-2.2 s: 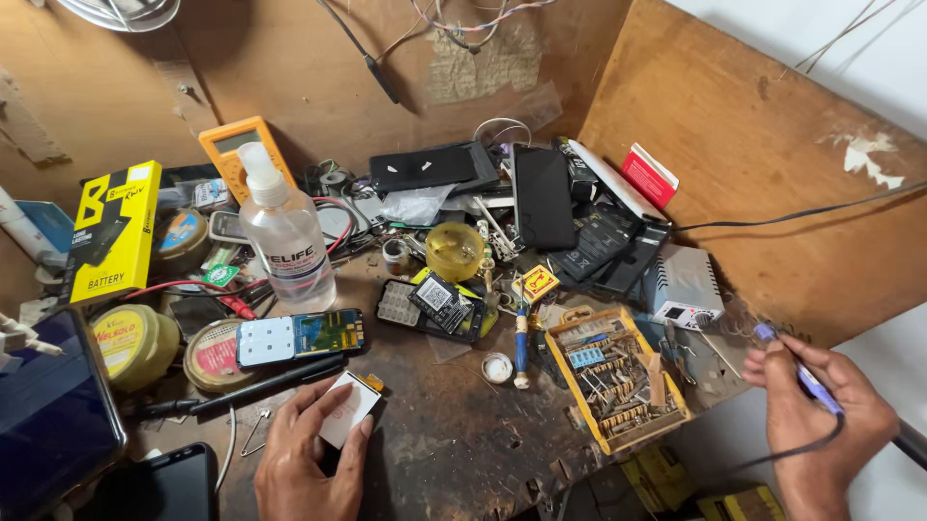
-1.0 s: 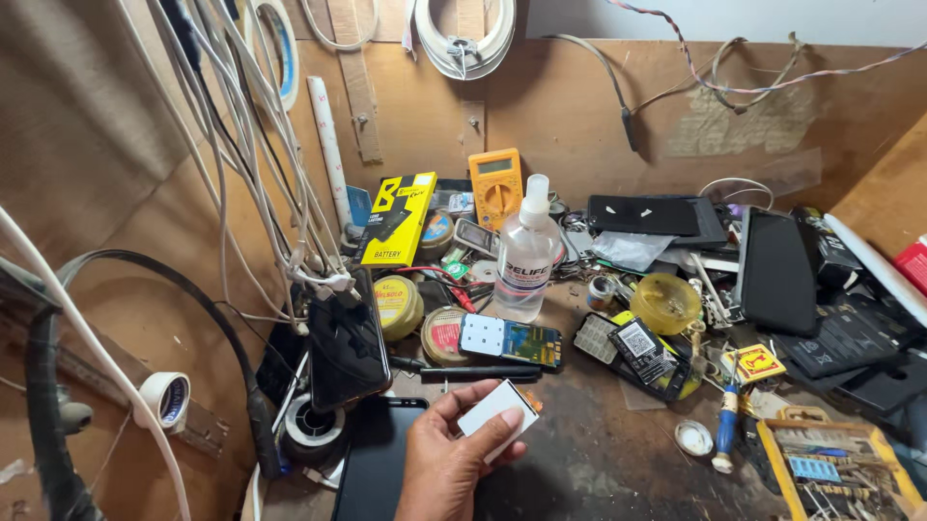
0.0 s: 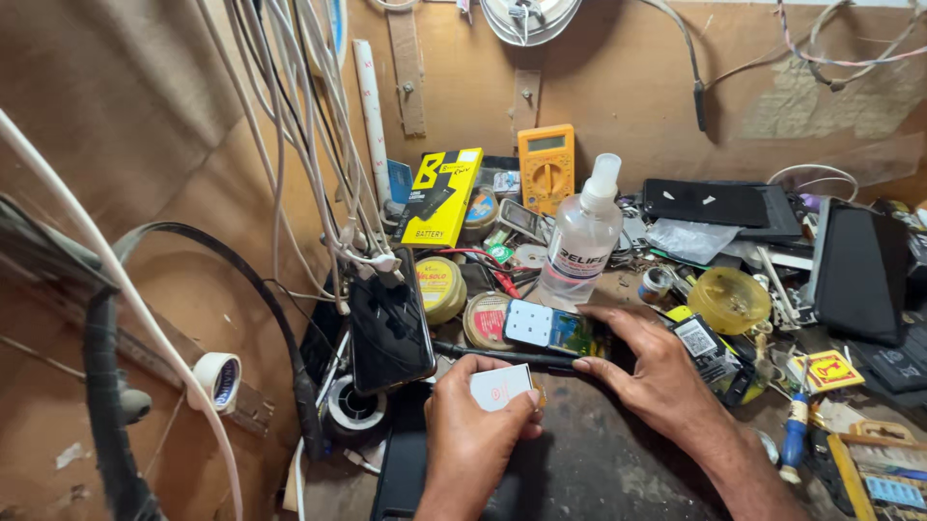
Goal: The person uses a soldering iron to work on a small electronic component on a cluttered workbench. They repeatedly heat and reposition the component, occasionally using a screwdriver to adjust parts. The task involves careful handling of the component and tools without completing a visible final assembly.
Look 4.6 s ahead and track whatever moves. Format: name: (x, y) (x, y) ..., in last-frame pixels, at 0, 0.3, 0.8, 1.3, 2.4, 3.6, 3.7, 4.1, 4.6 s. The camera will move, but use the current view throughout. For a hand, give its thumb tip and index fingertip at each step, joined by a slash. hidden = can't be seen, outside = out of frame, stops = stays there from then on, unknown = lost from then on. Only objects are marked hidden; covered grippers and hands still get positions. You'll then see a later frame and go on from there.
small white LCD module with orange ribbon: (503, 388) (501, 386) (495, 393) (521, 375) (524, 376) (526, 376) (527, 375) stops
phone circuit board with white keypad: (559, 331) (569, 325) (584, 347) (557, 392) (565, 395) (571, 396) stops
left hand: (534, 394)/(514, 378) (531, 391)/(511, 375) (529, 392)/(504, 367) (543, 395)/(521, 362) (542, 398)/(515, 363) (544, 396)/(520, 362) (546, 397)/(519, 362) (547, 397)/(517, 358) (549, 396)/(525, 367)
right hand: (577, 366)/(587, 310) (585, 361)/(594, 307) (624, 357)/(626, 328) (582, 399)/(584, 357) (575, 430)/(586, 376) (578, 432)/(591, 378) (579, 432)/(592, 379) (580, 430)/(596, 381) (583, 429)/(600, 382)

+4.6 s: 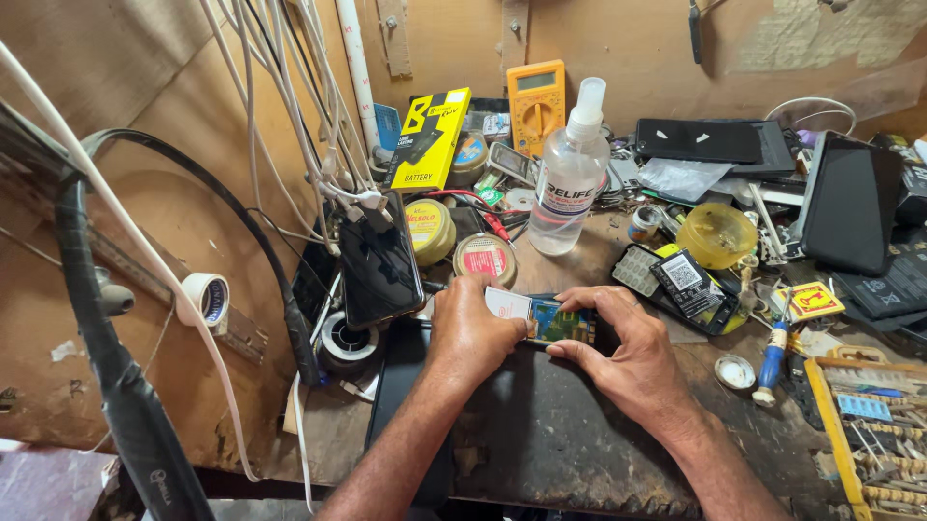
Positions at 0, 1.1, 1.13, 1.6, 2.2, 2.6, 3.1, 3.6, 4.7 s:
left hand: (521, 325)/(501, 300) (528, 322)/(503, 291) (528, 322)/(503, 291) (529, 322)/(502, 289) (530, 319)/(501, 285) (529, 320)/(502, 286) (523, 314)/(493, 275) (526, 315)/(501, 289) (527, 315)/(498, 282)

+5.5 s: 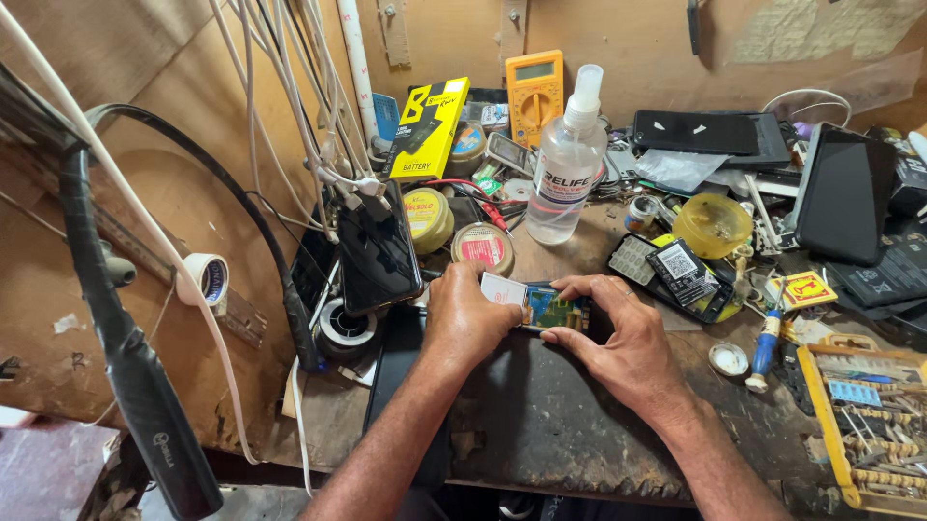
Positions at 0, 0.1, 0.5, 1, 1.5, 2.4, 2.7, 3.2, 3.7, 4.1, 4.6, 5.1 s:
small white LCD module with orange ribbon: (503, 291) (503, 291) (503, 291) (504, 290) (503, 292) (503, 287) (497, 284) (515, 306) (526, 308) (492, 290) (504, 294) (507, 291)
phone circuit board with white keypad: (539, 308) (539, 307) (540, 307) (540, 306) (539, 308) (543, 304) (543, 307) (560, 298) (560, 298) (541, 305) (550, 304) (549, 305)
left hand: (519, 311)/(486, 273) (520, 311)/(484, 271) (520, 311)/(484, 269) (521, 311)/(491, 277) (522, 311)/(485, 269) (527, 302)/(502, 279) (530, 295)/(507, 280) (547, 311)/(526, 297) (558, 314)/(537, 299) (524, 298)/(504, 283) stops
right hand: (545, 338)/(566, 300) (545, 339)/(566, 300) (546, 338)/(567, 298) (546, 338)/(568, 298) (547, 339)/(568, 300) (550, 335)/(570, 296) (588, 299)/(592, 285) (566, 314)/(563, 311) (577, 315)/(569, 319) (585, 307)/(590, 290) (555, 337)/(579, 291) (551, 338)/(581, 292)

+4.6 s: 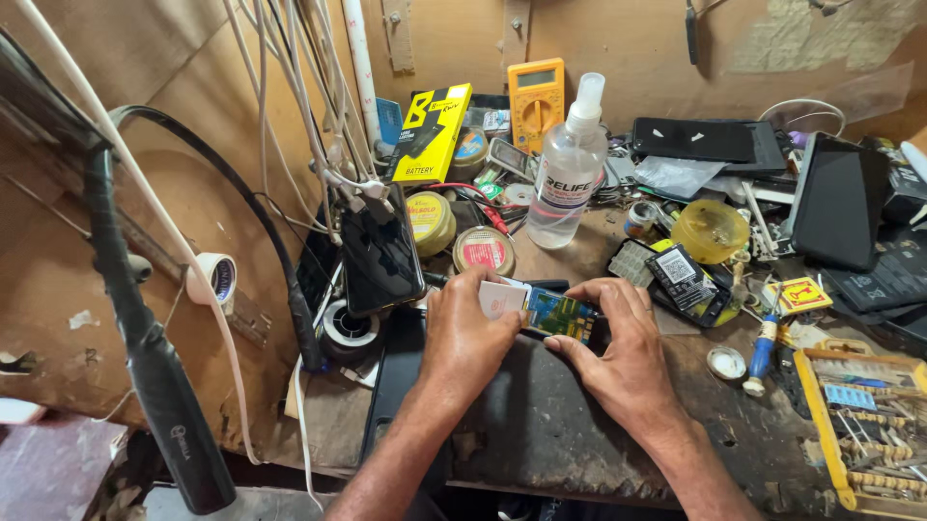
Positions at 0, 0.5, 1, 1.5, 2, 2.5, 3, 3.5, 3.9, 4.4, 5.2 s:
small white LCD module with orange ribbon: (501, 300) (503, 297) (504, 290) (507, 290) (508, 287) stops

